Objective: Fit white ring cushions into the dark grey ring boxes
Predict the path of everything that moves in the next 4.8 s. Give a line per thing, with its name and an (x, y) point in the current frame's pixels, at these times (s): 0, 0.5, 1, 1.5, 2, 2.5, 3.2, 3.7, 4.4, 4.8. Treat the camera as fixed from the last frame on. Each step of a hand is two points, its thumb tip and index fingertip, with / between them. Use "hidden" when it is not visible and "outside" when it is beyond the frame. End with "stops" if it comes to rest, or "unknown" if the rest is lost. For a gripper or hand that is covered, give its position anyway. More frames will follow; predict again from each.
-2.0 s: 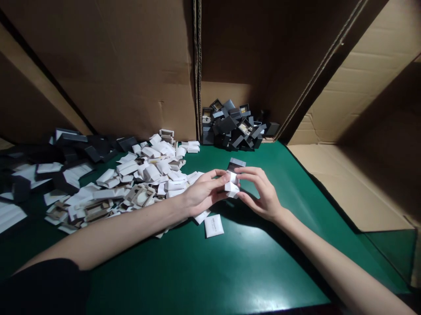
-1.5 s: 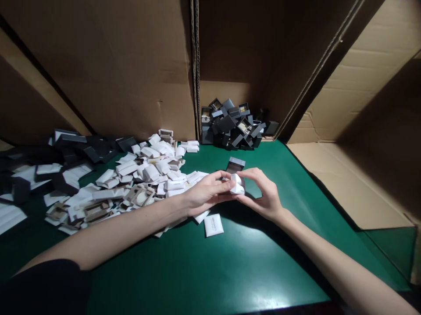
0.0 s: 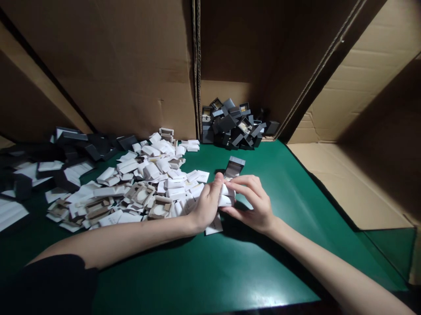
white ring cushion: (226, 196) (244, 172) (240, 177) (236, 181) (228, 183) (223, 185) (225, 183) (225, 182) (224, 184) (227, 183)
left hand: (222, 174)/(230, 195) (230, 179)/(235, 177) (223, 187)/(228, 187) (227, 187)/(228, 184) (228, 189)/(231, 174) (225, 189)/(227, 180) (223, 186)/(225, 183) (224, 186)/(224, 180) (223, 186)/(226, 185) (226, 186)/(227, 186)
right hand: (223, 208)/(226, 186) (245, 181)/(248, 168) (239, 184)/(237, 173) (236, 187)/(232, 176) (239, 184)/(229, 179) (236, 184)/(232, 180) (237, 185)/(235, 186) stops

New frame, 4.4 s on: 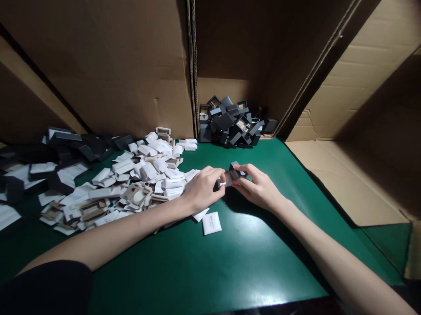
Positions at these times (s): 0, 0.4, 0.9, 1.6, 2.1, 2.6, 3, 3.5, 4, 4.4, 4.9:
white ring cushion: (222, 184) (225, 182) (229, 180) (230, 185) (229, 180) (226, 178) (225, 177) (229, 179) (231, 181) (229, 185) (228, 184)
left hand: (221, 185)/(224, 184) (224, 186)/(225, 185) (225, 185)/(232, 184) (229, 185)/(232, 184) (228, 188)/(230, 186) (226, 206)/(229, 195) (228, 210)/(229, 196) (228, 207)/(230, 196) (227, 202)/(232, 194) (227, 190)/(234, 182) (229, 192)/(235, 186)
right hand: (236, 183)/(234, 184) (236, 182)/(232, 183) (240, 180)/(236, 180) (239, 180)/(234, 182) (237, 180)/(234, 180) (233, 177)/(230, 175) (229, 171)/(230, 174) (235, 173)/(233, 177) stops

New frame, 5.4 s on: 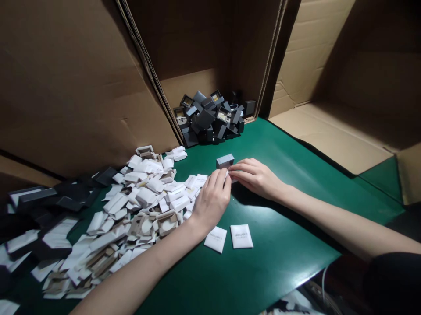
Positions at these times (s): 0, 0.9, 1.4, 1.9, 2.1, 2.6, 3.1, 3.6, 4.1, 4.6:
dark grey ring box: (225, 164) (225, 167) (227, 166) (227, 166) (228, 165) (228, 164) (228, 166) (233, 166) stops
white ring cushion: (231, 181) (229, 180) (230, 180) (231, 180) (232, 180) (233, 180) (235, 180) (238, 180) stops
left hand: (227, 184)/(231, 176) (228, 190)/(224, 173) (227, 188)/(224, 173) (228, 189)/(226, 175) (228, 187)/(229, 183) (228, 185)/(229, 181) (228, 187)/(230, 183) (231, 188)/(232, 186) (234, 189)/(235, 190) (233, 191)/(235, 187)
right hand: (236, 178)/(229, 178) (233, 176)/(226, 172) (233, 175)/(227, 174) (232, 172)/(229, 175) (232, 174)/(229, 176) (237, 179)/(230, 179) (242, 174)/(227, 175) (235, 169)/(233, 169) stops

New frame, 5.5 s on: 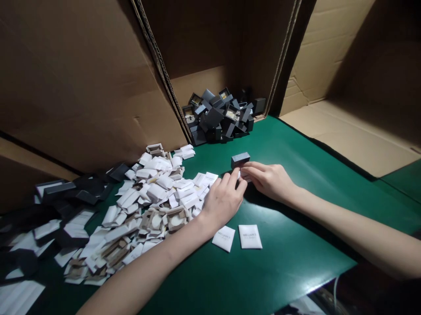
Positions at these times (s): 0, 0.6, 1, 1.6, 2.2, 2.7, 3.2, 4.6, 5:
dark grey ring box: (240, 163) (238, 163) (236, 167) (233, 167) (245, 176) (248, 175) (250, 179) stops
white ring cushion: (241, 176) (243, 176) (240, 167) (237, 168) (247, 177) (251, 180) stops
white square lid pad with logo: (250, 236) (250, 236) (250, 236) (259, 188) (252, 160) (261, 159) (253, 166) (246, 169) (247, 169)
left hand: (240, 189)/(242, 180) (236, 186)/(241, 170) (233, 184)/(237, 168) (237, 180)/(235, 169) (241, 190)/(245, 178) (240, 189)/(248, 178) stops
right hand: (251, 173)/(242, 172) (255, 171)/(240, 170) (250, 204)/(235, 203) (246, 191)/(244, 189) (256, 160)/(256, 153) (261, 157)/(256, 151) (259, 165)/(249, 159) (249, 169)/(246, 169) (248, 168)/(252, 168)

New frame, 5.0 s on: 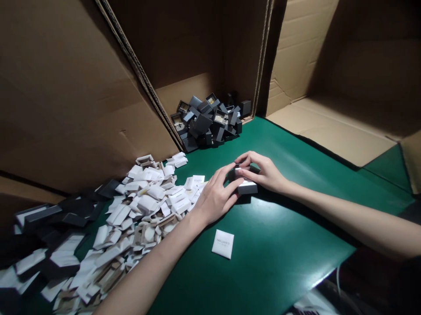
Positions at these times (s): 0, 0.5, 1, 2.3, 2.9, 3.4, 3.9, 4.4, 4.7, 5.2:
dark grey ring box: (246, 182) (246, 183) (247, 182) (209, 212) outside outside (14, 257) stops
white ring cushion: (247, 183) (247, 183) (248, 184) (214, 225) outside outside (17, 262) stops
white square lid pad with logo: (239, 172) (242, 171) (242, 174) (204, 205) outside outside (3, 252) stops
left hand: (236, 192)/(244, 180) (237, 193)/(244, 182) (237, 195)/(245, 184) (182, 204)/(196, 190) outside outside outside (233, 278)/(238, 245) (240, 225)/(246, 211) (234, 223)/(241, 213)
right hand: (240, 171)/(244, 171) (241, 167)/(242, 165) (241, 172)/(241, 165) (251, 180)/(244, 179) (250, 194)/(240, 187) (250, 189)/(244, 185) unknown

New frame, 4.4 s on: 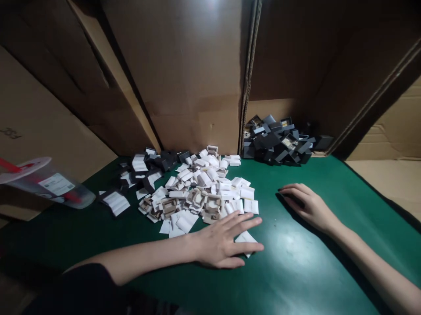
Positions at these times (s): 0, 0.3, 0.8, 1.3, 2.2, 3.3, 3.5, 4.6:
dark grey ring box: hidden hidden (275, 161) (325, 153) (290, 186) (299, 180) (299, 180) (276, 197)
white ring cushion: hidden hidden hidden hidden hidden (267, 191) (280, 181) (287, 180)
left hand: (246, 265)/(262, 245) (269, 234)/(280, 228) (264, 229)/(274, 226) (262, 226)/(267, 224) (253, 200)/(263, 196) (265, 191)/(258, 183) (265, 194)/(262, 187) (260, 211)/(269, 214)
right hand: (287, 199)/(281, 194) (284, 180)/(279, 172) (280, 167)/(278, 156) (343, 152)/(347, 150) (308, 176)/(301, 176) (276, 193)/(274, 184) (290, 185)/(289, 177) (291, 186)/(293, 184)

